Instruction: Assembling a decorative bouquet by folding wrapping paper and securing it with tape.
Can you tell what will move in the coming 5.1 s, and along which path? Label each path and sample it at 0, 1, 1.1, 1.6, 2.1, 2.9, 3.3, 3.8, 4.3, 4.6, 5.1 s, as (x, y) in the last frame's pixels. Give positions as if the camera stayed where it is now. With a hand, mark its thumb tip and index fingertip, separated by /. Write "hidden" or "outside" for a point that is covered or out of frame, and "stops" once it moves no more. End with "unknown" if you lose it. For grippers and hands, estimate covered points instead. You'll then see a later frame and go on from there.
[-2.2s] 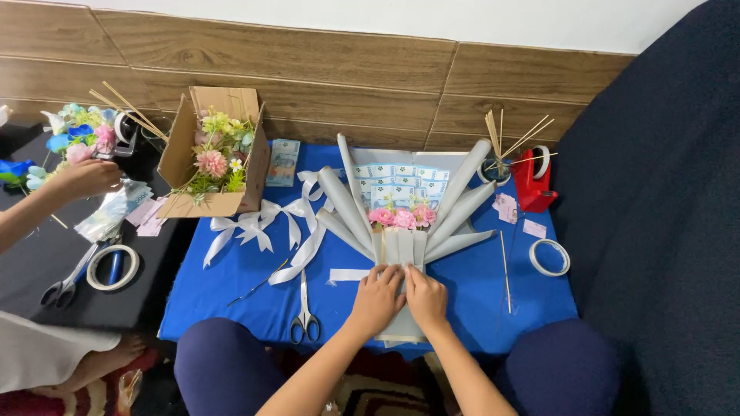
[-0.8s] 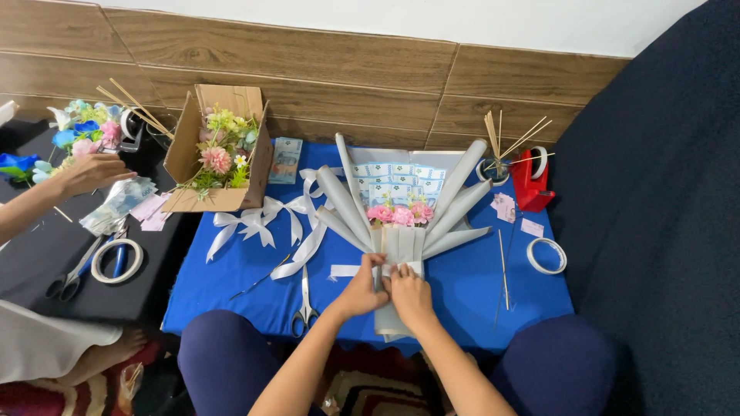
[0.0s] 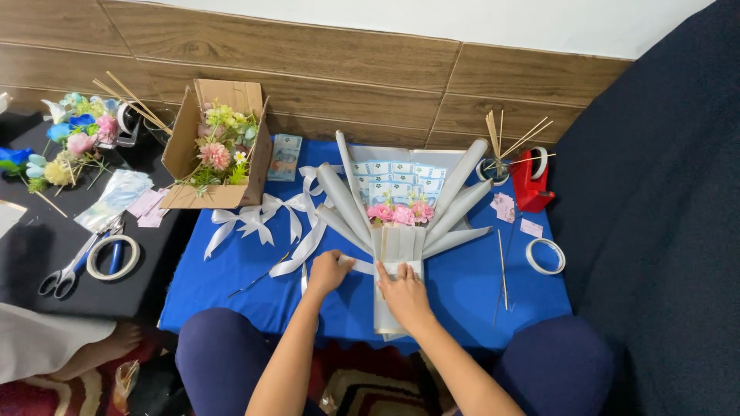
white ribbon strip: (369, 268) (387, 268) (375, 268) (385, 269) (379, 269) (385, 268) stops
left hand: (353, 264)/(346, 263) (372, 263)/(369, 264) (363, 261)/(358, 262) (372, 261)/(383, 255) (385, 274)/(386, 262) (384, 272)/(389, 266) stops
right hand: (377, 283)/(377, 264) (378, 285)/(379, 267) (377, 284)/(376, 265) (380, 283)/(378, 267) (384, 287)/(392, 271) stops

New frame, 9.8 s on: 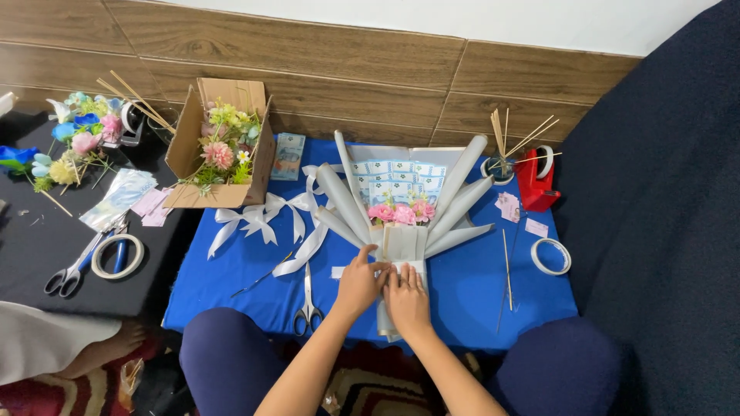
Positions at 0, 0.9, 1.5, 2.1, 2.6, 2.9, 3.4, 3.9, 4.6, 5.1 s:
white ribbon strip: (391, 266) (388, 266) (372, 272) (381, 271) (372, 272) stops
left hand: (387, 271)/(388, 266) (385, 272)/(384, 262) (365, 265)/(354, 261) (382, 273)/(375, 270) (360, 276)/(352, 270) (357, 279)/(346, 268) (357, 282)/(347, 268) (354, 281)/(348, 270) (351, 277)/(351, 273) (355, 278)/(351, 277)

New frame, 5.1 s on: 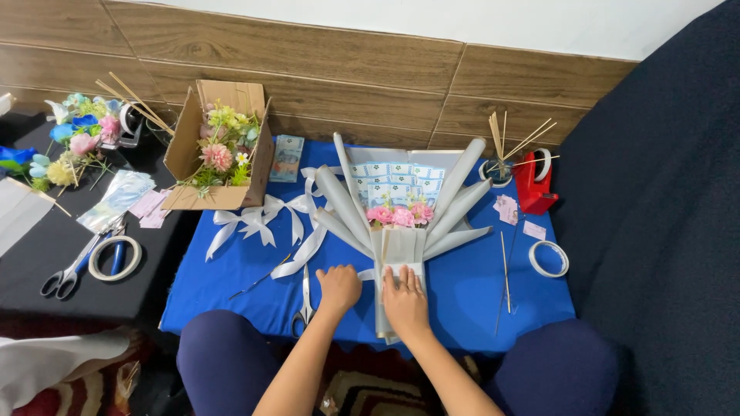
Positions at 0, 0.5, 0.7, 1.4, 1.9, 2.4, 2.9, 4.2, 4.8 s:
white ribbon strip: (370, 275) (371, 268) (381, 270) (389, 269) (369, 273) (375, 272) stops
left hand: (353, 280)/(349, 278) (367, 266)/(363, 269) (374, 269)/(371, 274) (384, 270)/(382, 271) (347, 273)/(342, 266) (376, 272)/(379, 264) (381, 274)/(383, 264) stops

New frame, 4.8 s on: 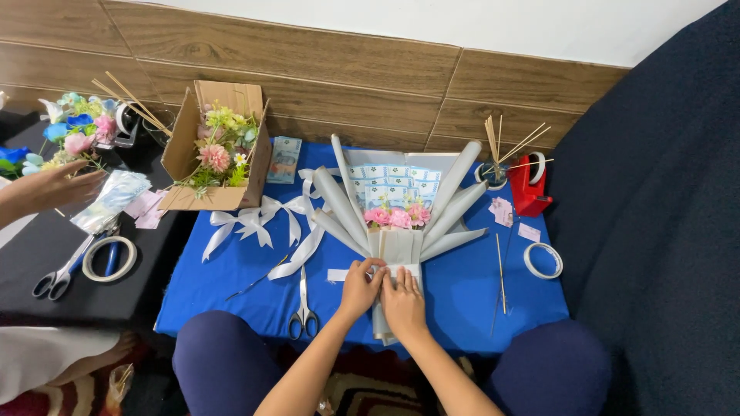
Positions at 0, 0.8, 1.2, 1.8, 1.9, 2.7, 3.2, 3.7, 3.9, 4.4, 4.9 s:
right hand: (386, 287)/(386, 271) (386, 287)/(386, 270) (384, 287)/(387, 270) (386, 287)/(387, 270) (385, 287)/(387, 270) (386, 287)/(387, 270) (385, 285)/(388, 270) (405, 277)/(403, 263) (427, 264)/(423, 249) (538, 212)/(537, 210) (543, 198)/(546, 194)

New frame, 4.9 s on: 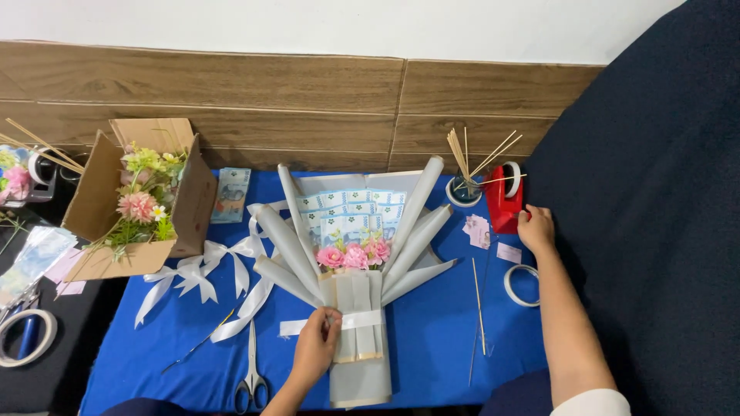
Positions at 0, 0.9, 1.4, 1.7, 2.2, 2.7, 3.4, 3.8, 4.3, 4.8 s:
piece of clear tape: hidden hidden hidden (524, 215) (519, 222) (483, 232) (371, 318) (357, 319) (350, 318) (349, 318)
right hand: (524, 210)/(529, 205) (531, 208)/(527, 205) (527, 215)/(523, 213) (523, 216)/(521, 214) (518, 221)/(521, 229) (480, 237)/(477, 226) (373, 321)/(371, 314) (364, 322)/(363, 315) (353, 319)/(353, 313) (353, 320)/(352, 316)

